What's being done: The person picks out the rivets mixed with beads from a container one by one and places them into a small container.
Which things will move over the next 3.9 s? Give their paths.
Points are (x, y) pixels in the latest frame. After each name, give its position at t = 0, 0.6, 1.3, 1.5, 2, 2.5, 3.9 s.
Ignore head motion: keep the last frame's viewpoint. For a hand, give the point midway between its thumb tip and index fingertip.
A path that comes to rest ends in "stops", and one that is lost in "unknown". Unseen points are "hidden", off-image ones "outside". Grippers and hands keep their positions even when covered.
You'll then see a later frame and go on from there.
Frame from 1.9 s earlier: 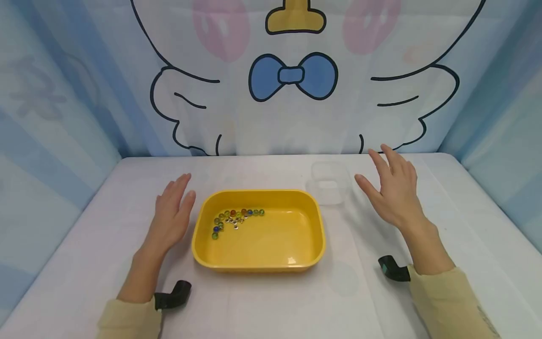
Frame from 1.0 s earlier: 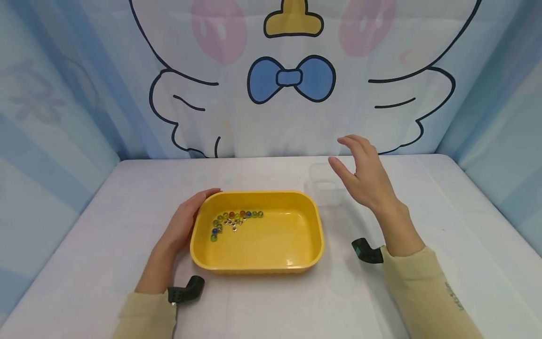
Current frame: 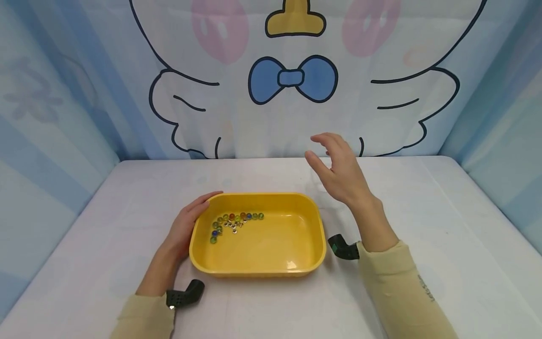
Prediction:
right hand: (311, 148) (297, 151) (271, 160) (267, 162) (251, 174) (243, 184) (234, 208)

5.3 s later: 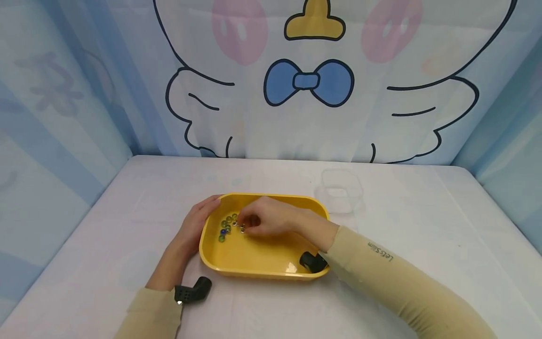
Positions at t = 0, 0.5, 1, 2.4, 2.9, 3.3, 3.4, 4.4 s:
small silver rivet: (242, 229) hidden hidden (248, 219) (253, 212) (258, 204) (259, 202) (271, 187)
right hand: (244, 229) (243, 234) (245, 232) (254, 222) (257, 213) (262, 205) (262, 203) (275, 188)

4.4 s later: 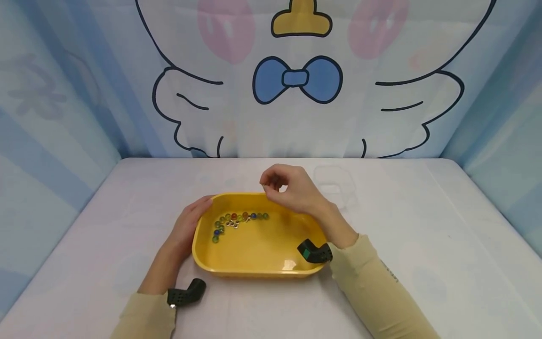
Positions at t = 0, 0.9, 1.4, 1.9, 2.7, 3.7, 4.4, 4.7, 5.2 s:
small silver rivet: (263, 186) (285, 171) (302, 165) (314, 163) (330, 168) (331, 173) (326, 191) stops
right hand: (266, 187) (289, 174) (306, 166) (317, 165) (332, 170) (334, 174) (335, 171) (333, 170) (328, 167)

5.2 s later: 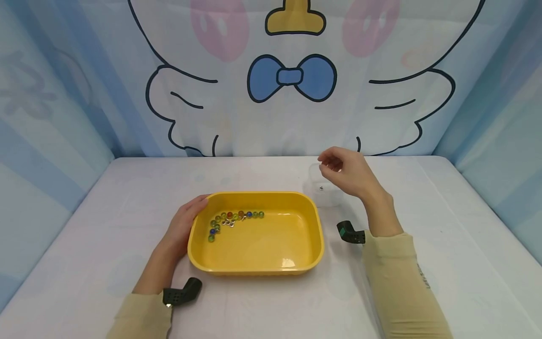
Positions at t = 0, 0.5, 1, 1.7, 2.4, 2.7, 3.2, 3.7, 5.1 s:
right hand: (322, 165) (317, 164) (308, 164) (289, 167) (277, 170) (274, 169) (266, 173) (257, 182) (236, 219)

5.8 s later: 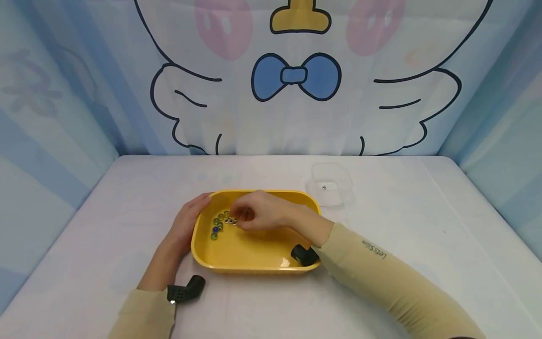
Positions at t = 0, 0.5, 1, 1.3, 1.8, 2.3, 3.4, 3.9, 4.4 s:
small silver rivet: (234, 222) (234, 222) hidden hidden hidden (236, 230) (236, 219) (242, 214) (246, 218)
right hand: (238, 221) (237, 223) (237, 225) (237, 227) (238, 232) (240, 233) (241, 220) (245, 216) (247, 216)

